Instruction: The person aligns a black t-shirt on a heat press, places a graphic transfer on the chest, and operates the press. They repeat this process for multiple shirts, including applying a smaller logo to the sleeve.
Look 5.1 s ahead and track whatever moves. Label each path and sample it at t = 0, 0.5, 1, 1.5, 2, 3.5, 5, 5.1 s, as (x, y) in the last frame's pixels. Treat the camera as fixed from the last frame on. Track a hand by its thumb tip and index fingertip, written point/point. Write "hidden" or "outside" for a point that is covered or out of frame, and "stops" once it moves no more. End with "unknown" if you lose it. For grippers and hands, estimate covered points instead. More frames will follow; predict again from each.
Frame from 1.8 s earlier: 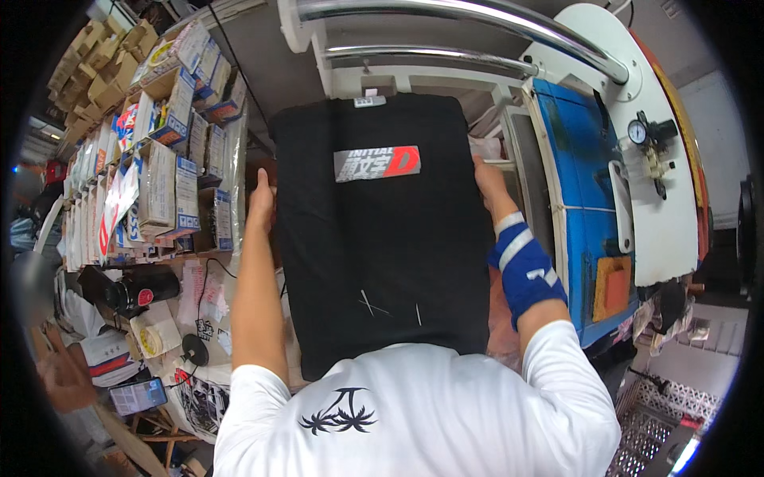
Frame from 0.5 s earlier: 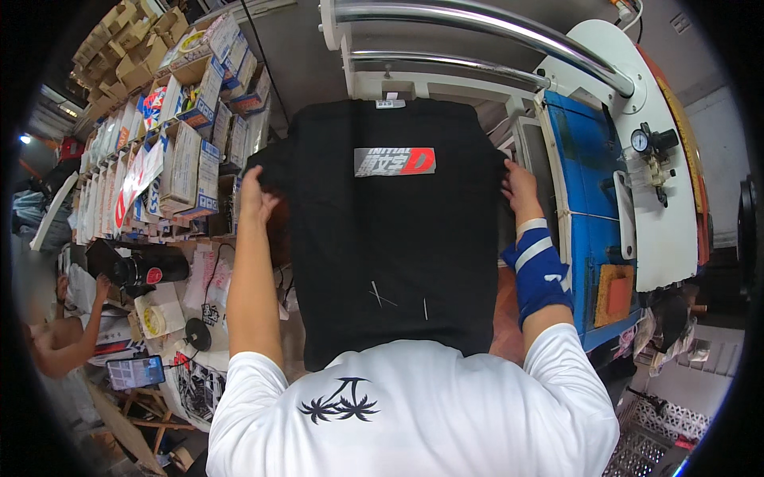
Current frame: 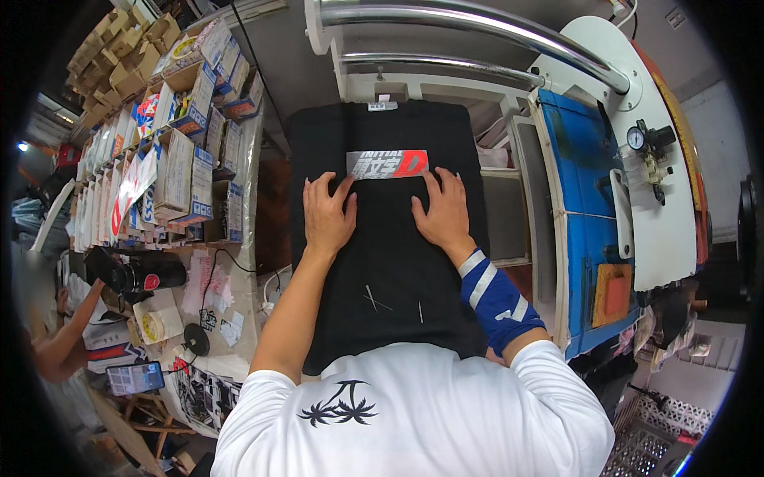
blue and white heat press head: (611, 203) (611, 203) (611, 203) (613, 200) (599, 203) (394, 347) hidden hidden
right hand: (416, 200)/(428, 171) (417, 199)/(427, 173) (436, 163)/(442, 156) (643, 275)/(651, 276) (615, 271)/(637, 273) outside outside outside

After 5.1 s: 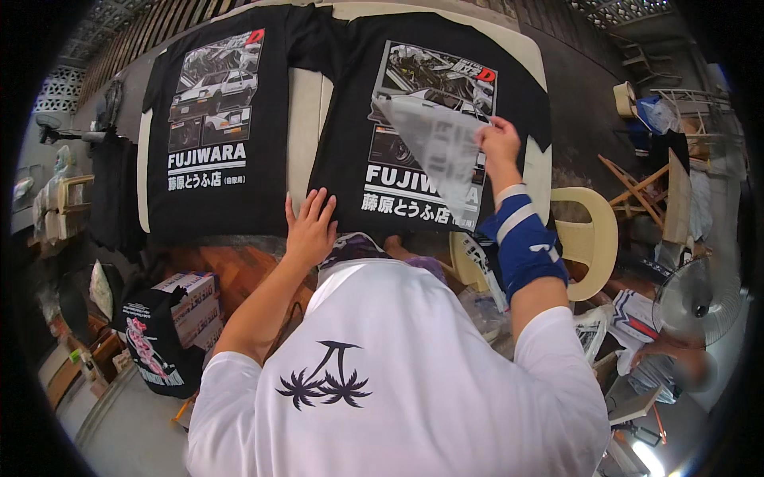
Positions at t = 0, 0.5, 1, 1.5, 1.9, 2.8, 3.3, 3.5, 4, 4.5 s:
black Fujiwara printed t-shirt: (430, 131) (430, 131) (430, 131) (413, 104) (429, 119) (428, 354) (360, 413) (342, 436) (284, 461) outside
large clear transfer film: (439, 149) (434, 134) (584, 171) (448, 345) (459, 358) (477, 339) (477, 339) (477, 339) (477, 339) hidden
left hand: (335, 219)/(334, 194) (396, 152)/(393, 121) (369, 143)/(364, 116) (349, 45)/(340, 41) (403, 54)/(385, 44) (395, 376)/(405, 374) (356, 404)/(354, 409) (367, 416)/(366, 424) (310, 434)/(310, 438) outside
right hand: (474, 129)/(479, 120) (452, 159)/(457, 149) (602, 220)/(606, 216) (392, 363)/(401, 362) (421, 361)/(422, 361) (431, 351)/(426, 339) (355, 401)/(358, 396) (334, 443)/(334, 435) outside outside

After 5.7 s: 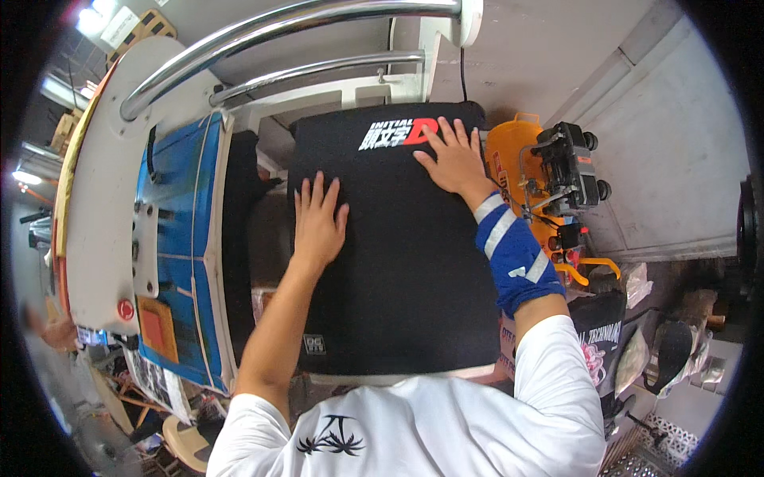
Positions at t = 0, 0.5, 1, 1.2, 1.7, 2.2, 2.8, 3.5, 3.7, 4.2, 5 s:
black t-shirt: (241, 238) (241, 238) (241, 238) (241, 238) (241, 238) (241, 238) (241, 238) (241, 238) (241, 238) (241, 238) (246, 256)
blue and white heat press head: (149, 238) (149, 238) (149, 238) (149, 238) (149, 238) (149, 238) (146, 248) (262, 249) (348, 200) (441, 63) (481, 194)
black Fujiwara printed t-shirt: (394, 238) (394, 245) (382, 259) (384, 251) (398, 228) (396, 255) (277, 262) stops
small clear backing film: (314, 345) (314, 345) (314, 345) (314, 342) (508, 307) (500, 349) (505, 303) hidden hidden hidden hidden
left hand: (344, 211)/(335, 184) (311, 335)/(300, 324) (304, 338)/(306, 328) (304, 339)/(305, 327) (245, 354)/(245, 351) (294, 358)/(290, 356) (134, 305)/(120, 310) (171, 389)/(164, 385) (213, 365)/(211, 362) (234, 333)/(225, 332) (193, 292)/(204, 291)
right hand: (417, 160)/(428, 130) (358, 337)/(352, 330) (319, 332)/(323, 324) (319, 335)/(325, 329) (514, 294)/(506, 297) (505, 334)/(503, 340) (513, 309)/(514, 305) (286, 398)/(304, 378) (328, 333)/(404, 286) (576, 283)/(642, 241) (615, 334)/(655, 308)

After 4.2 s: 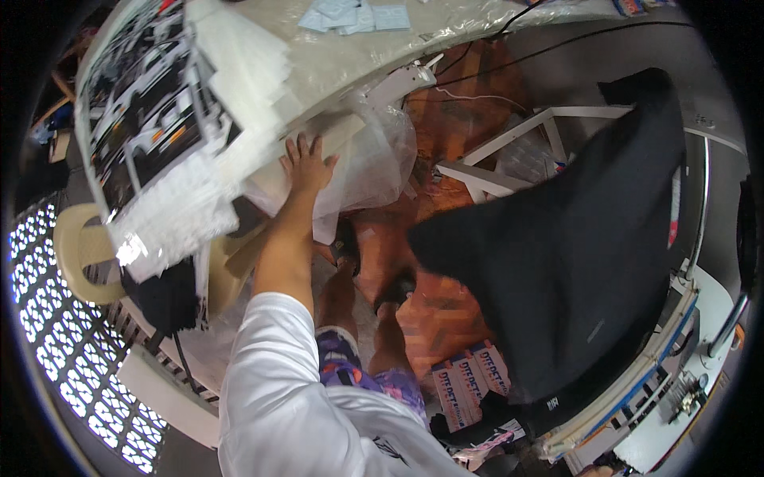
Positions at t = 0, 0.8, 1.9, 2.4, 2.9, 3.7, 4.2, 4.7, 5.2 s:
black t-shirt: (579, 256) (590, 240) (608, 256) (688, 285) (714, 317) (613, 225) (629, 219) (642, 227) (668, 259)
blue and white heat press head: (668, 376) (614, 386) (637, 394) stops
left hand: (337, 158)/(319, 136) (484, 134)/(488, 153) (440, 157)/(427, 163) (687, 56)/(674, 54) unknown
right hand: (625, 458)/(626, 459) (597, 467)/(595, 467) (522, 369)/(513, 361) (662, 379)/(665, 368) (644, 430)/(646, 422) (645, 248)/(641, 246) (676, 240)/(674, 245) (669, 249)/(663, 249) (614, 340)/(611, 326)

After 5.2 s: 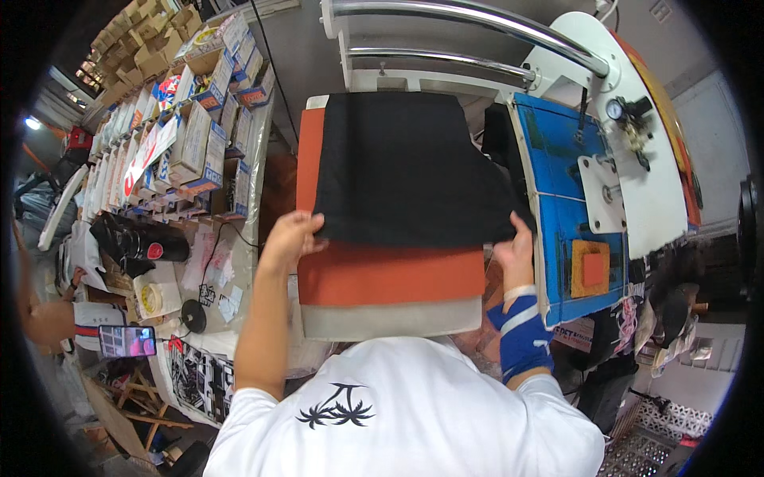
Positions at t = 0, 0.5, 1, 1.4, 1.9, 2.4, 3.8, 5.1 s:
black t-shirt: (406, 173) (425, 179) (416, 179) (423, 171) (416, 171) (426, 177) (412, 181) (412, 181)
small DC logo transfer: hidden hidden hidden hidden hidden hidden (224, 305) (393, 275)
left hand: (321, 215)/(318, 219) (330, 246)/(325, 245) (333, 104)/(330, 101) (350, 95)/(344, 92) (364, 230)/(356, 232) (367, 240)/(355, 234) (243, 290)/(240, 288) (374, 270)/(370, 256)
right hand: (513, 208)/(505, 202) (501, 244)/(494, 241) (469, 123)/(464, 131) (482, 111)/(492, 106) (501, 224)/(486, 225) (509, 224)/(508, 223) (408, 273)/(408, 255) (402, 270)/(403, 267)

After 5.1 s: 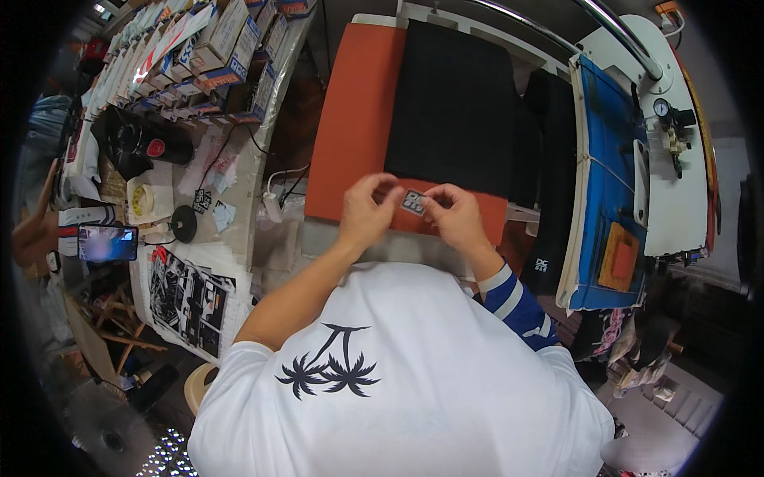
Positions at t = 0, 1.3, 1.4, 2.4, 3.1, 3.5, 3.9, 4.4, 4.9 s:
small DC logo transfer: (414, 202) (426, 144) (426, 142) (419, 141) stops
left hand: (395, 192)/(393, 177) (393, 164)/(397, 123) (392, 164)/(395, 123) (379, 144)/(405, 133) (378, 143)/(406, 132) (368, 137)/(395, 124) (379, 148)/(410, 142) (360, 136)/(383, 126) (381, 148)/(411, 142)
right hand: (424, 199)/(426, 196) (440, 158)/(441, 146) (438, 156)/(439, 145) (426, 160)/(424, 147) (434, 165)/(427, 148) stops

